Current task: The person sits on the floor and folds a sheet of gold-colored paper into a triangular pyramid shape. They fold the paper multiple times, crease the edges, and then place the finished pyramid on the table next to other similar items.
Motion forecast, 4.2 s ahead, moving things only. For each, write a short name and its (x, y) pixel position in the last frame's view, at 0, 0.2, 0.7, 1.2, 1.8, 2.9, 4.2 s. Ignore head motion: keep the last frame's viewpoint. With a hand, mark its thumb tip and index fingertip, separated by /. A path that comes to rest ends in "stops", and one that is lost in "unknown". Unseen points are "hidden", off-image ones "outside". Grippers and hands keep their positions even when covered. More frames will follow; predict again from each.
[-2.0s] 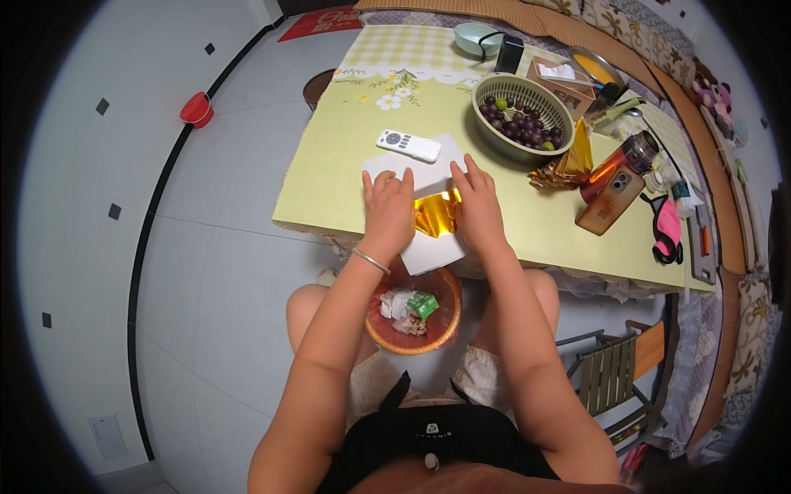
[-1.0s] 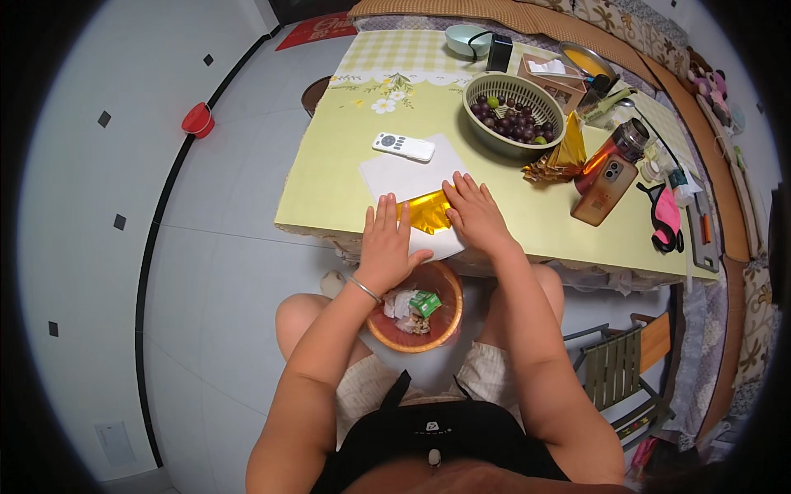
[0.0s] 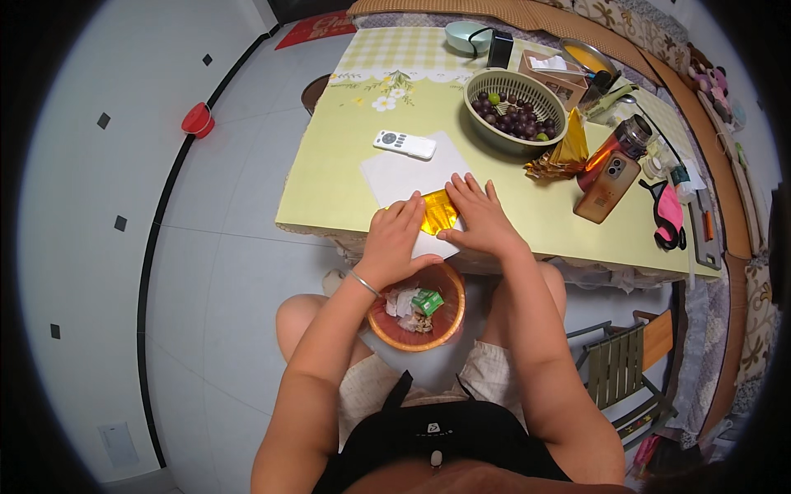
gold foil paper sheet: (436, 212) (435, 215) (434, 219) (426, 199) (431, 190) (419, 275) (324, 371)
left hand: (439, 259)/(420, 201) (446, 256)/(427, 198) (421, 246)/(411, 208) (401, 217)/(401, 215) (395, 214)/(392, 205) (418, 262)/(429, 254) (295, 360)/(292, 347)
right hand: (443, 236)/(450, 182) (432, 246)/(433, 191) (456, 237)/(456, 193) (463, 198)/(460, 195) (480, 185)/(478, 178) (439, 233)/(427, 217) (409, 231)/(402, 234)

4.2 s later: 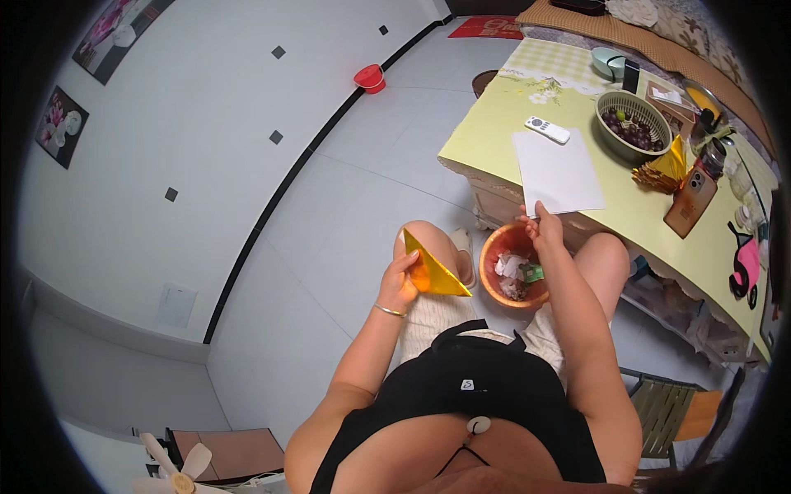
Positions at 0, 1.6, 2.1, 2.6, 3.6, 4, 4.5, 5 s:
gold foil paper sheet: (431, 270) (426, 279) (434, 280) (434, 281) (460, 307) (475, 305) stops
left hand: (415, 251)/(416, 242) (405, 273)/(405, 266) (412, 274)/(413, 267) (410, 275)/(412, 266) (452, 284)/(458, 286) (469, 279)/(474, 285) stops
right hand: (536, 200)/(530, 202) (453, 272)/(452, 261) (466, 274)/(463, 260) (465, 271)/(463, 262) (460, 283)/(457, 277) (472, 273)/(470, 266) (481, 277)/(472, 271) (477, 279)/(474, 276)

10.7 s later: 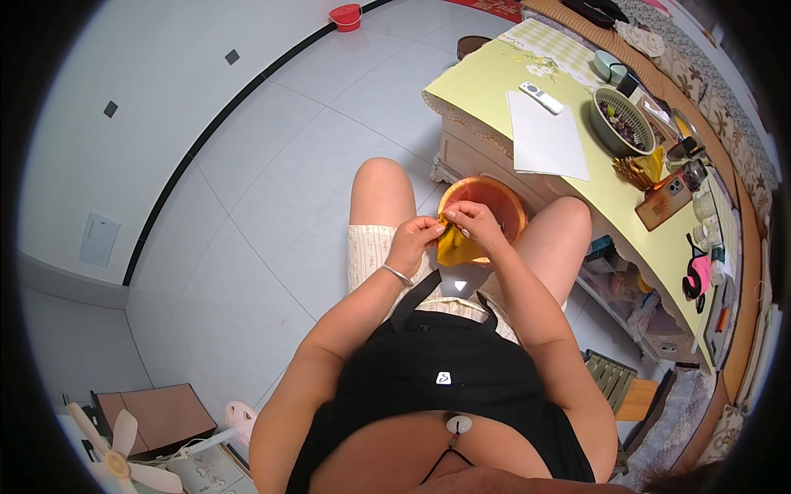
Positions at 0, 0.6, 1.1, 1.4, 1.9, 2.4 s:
gold foil paper sheet: (455, 245) (454, 249) (451, 244) (452, 242) (446, 239) (435, 223)
left hand: (440, 227)/(441, 228) (443, 234)/(442, 235) (438, 228)/(439, 229) (425, 219)/(427, 218) (431, 222)/(432, 217) (407, 208)/(410, 200)
right hand: (447, 212)/(442, 215) (443, 225)/(444, 226) (450, 209)/(446, 213) (461, 207)/(453, 210) (449, 231)/(447, 231) (463, 226)/(457, 216)

